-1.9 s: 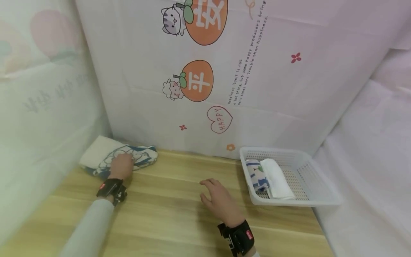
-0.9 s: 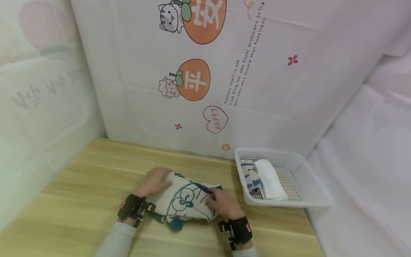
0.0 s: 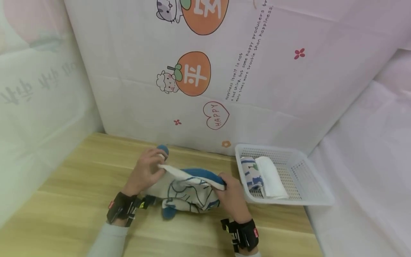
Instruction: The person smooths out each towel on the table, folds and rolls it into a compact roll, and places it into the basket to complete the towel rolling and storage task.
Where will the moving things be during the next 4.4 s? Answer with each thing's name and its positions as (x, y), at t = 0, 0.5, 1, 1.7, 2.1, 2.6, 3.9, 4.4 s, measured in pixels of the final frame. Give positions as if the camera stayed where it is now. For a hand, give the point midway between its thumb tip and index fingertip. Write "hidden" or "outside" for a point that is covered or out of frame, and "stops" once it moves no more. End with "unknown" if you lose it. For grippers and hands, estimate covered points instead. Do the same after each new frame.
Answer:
blue and cream Doraemon towel: (187, 190) (185, 199) (186, 193) (174, 159) (148, 166) (141, 167) (152, 186) (154, 186)
left hand: (172, 168) (197, 189) (159, 166) (90, 107) (80, 167) (69, 190) (63, 198) (106, 158)
right hand: (217, 185) (198, 195) (218, 185) (251, 148) (225, 181) (212, 161) (223, 227) (212, 187)

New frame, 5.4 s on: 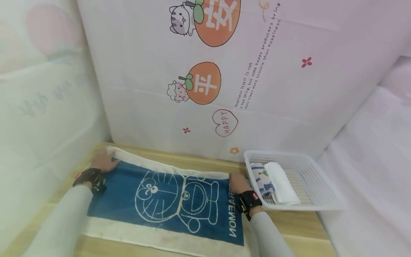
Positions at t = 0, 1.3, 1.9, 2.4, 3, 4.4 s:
left hand: (120, 157) (116, 157) (115, 159) (116, 154) (124, 152) (104, 189)
right hand: (234, 182) (227, 173) (228, 172) (228, 172) (224, 173) (221, 206)

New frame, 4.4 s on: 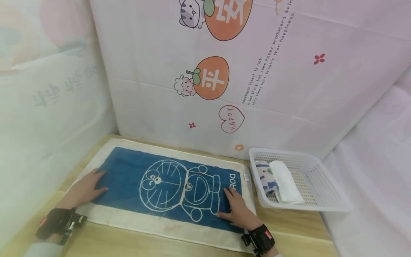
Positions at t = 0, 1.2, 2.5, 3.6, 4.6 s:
blue and cream Doraemon towel: (172, 187) (169, 187) (163, 179) (165, 175) (166, 176)
left hand: (110, 182) (72, 194) (89, 137) (117, 162) (89, 171)
right hand: (225, 203) (251, 224) (250, 175) (226, 184) (227, 185)

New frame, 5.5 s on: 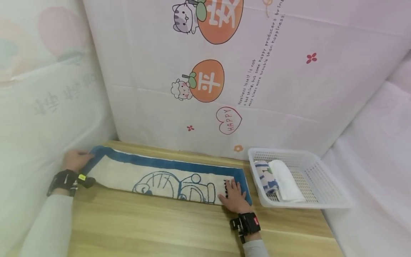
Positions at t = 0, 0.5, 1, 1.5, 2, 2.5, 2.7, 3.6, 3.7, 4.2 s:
blue and cream Doraemon towel: (167, 178) (164, 180) (177, 183) (196, 186) (196, 172) (205, 181) (206, 181) (209, 186) stops
left hand: (95, 155) (127, 125) (178, 128) (209, 163) (206, 185) (182, 191) (179, 190) (176, 192) stops
right hand: (227, 187) (223, 183) (199, 156) (207, 155) (221, 167) (240, 166) (241, 181) (253, 193) (253, 194) (255, 195)

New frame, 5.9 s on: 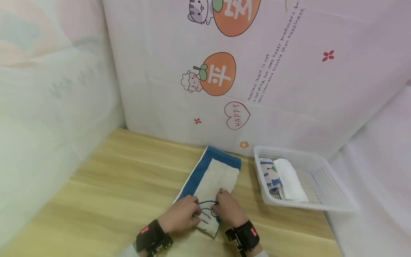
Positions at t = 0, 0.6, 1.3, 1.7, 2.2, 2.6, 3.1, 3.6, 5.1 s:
blue and cream Doraemon towel: (209, 186) (209, 182) (207, 180) (207, 178) (208, 183) (209, 182) (209, 186) (206, 184) (208, 200)
left hand: (204, 220) (197, 213) (199, 205) (201, 197) (202, 204) (204, 196) (206, 198) (207, 189) (211, 198)
right hand: (219, 205) (214, 222) (212, 210) (213, 207) (212, 205) (219, 203) (216, 198) (218, 195) (214, 201)

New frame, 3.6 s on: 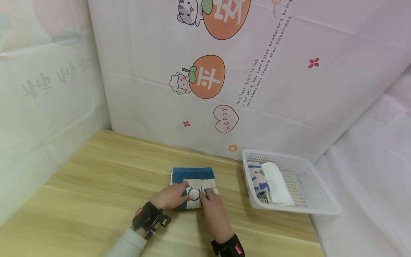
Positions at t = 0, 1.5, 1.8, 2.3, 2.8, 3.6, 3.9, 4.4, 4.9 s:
blue and cream Doraemon towel: (193, 188) (195, 204) (195, 202) (194, 199) (192, 197) (193, 194) (210, 183) (260, 167) (304, 170)
left hand: (194, 193) (198, 203) (198, 198) (198, 198) (194, 200) (194, 199) (212, 186) (255, 166) (262, 198)
right hand: (206, 199) (201, 205) (203, 201) (200, 198) (197, 199) (201, 198) (216, 189) (271, 181) (310, 182)

